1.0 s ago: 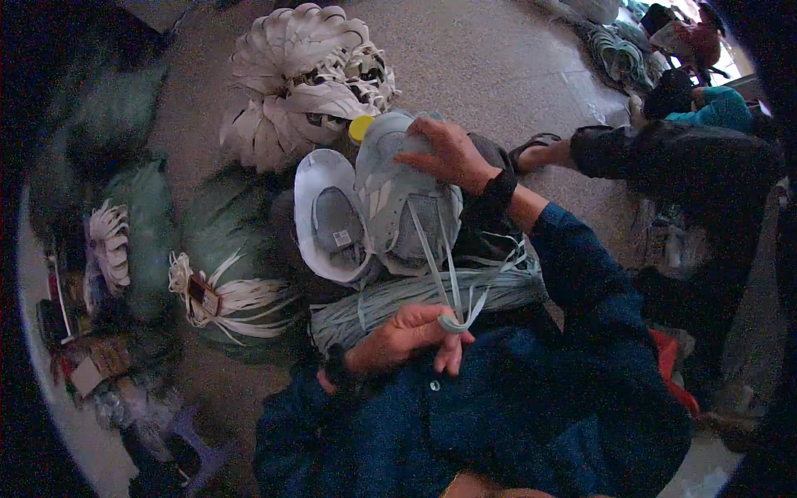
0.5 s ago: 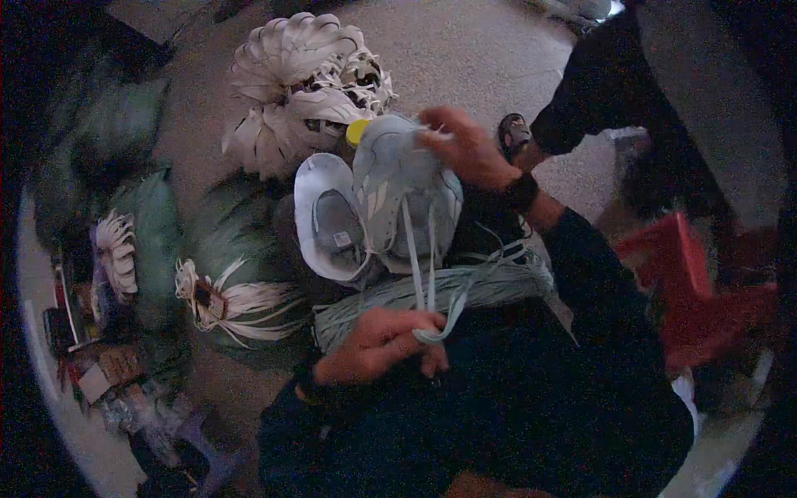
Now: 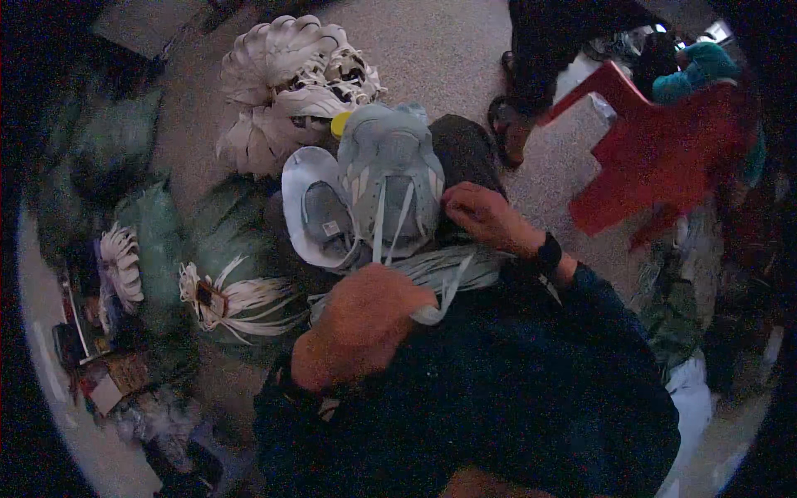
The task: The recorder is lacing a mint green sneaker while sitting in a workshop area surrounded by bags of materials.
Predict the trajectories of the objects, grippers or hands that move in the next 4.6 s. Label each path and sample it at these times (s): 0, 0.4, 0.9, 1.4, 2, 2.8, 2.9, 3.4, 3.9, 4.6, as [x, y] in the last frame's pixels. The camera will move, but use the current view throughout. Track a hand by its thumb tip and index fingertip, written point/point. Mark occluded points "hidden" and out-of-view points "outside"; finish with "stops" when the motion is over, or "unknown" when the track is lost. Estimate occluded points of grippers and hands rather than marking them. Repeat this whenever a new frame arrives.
mint green shoelace: [382, 255] [386, 266] [419, 261] [415, 228] [414, 178] [429, 176] [426, 174] [413, 172] [393, 182] [385, 179]
left hand: [407, 313]/[428, 298] [408, 317]/[426, 302] [454, 324]/[469, 313] [408, 201]/[425, 200] [282, 222]/[285, 225] [425, 200]/[413, 182] [425, 199]/[414, 179] [424, 201]/[414, 179] [424, 200]/[417, 178] [402, 189]/[403, 186]
right hand: [455, 214]/[453, 207] [467, 223]/[463, 218] [403, 206]/[398, 217] [416, 261]/[411, 265] [624, 192]/[621, 207] [487, 190]/[479, 194] [449, 194]/[449, 203] [438, 180]/[443, 182] [426, 188]/[430, 179] [416, 200]/[423, 175]

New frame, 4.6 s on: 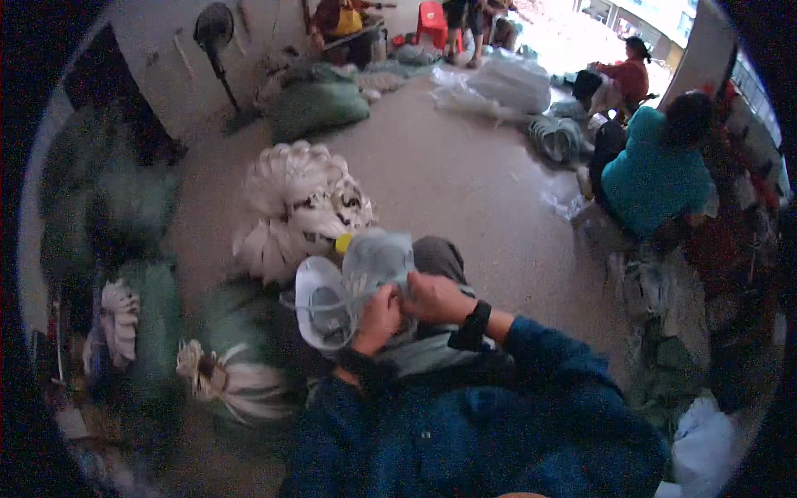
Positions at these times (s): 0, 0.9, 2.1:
left hand: [396, 294]/[397, 292] [395, 311]/[393, 296] [371, 307]/[375, 293]
right hand: [407, 302]/[413, 283] [423, 299]/[424, 297] [417, 289]/[408, 274]

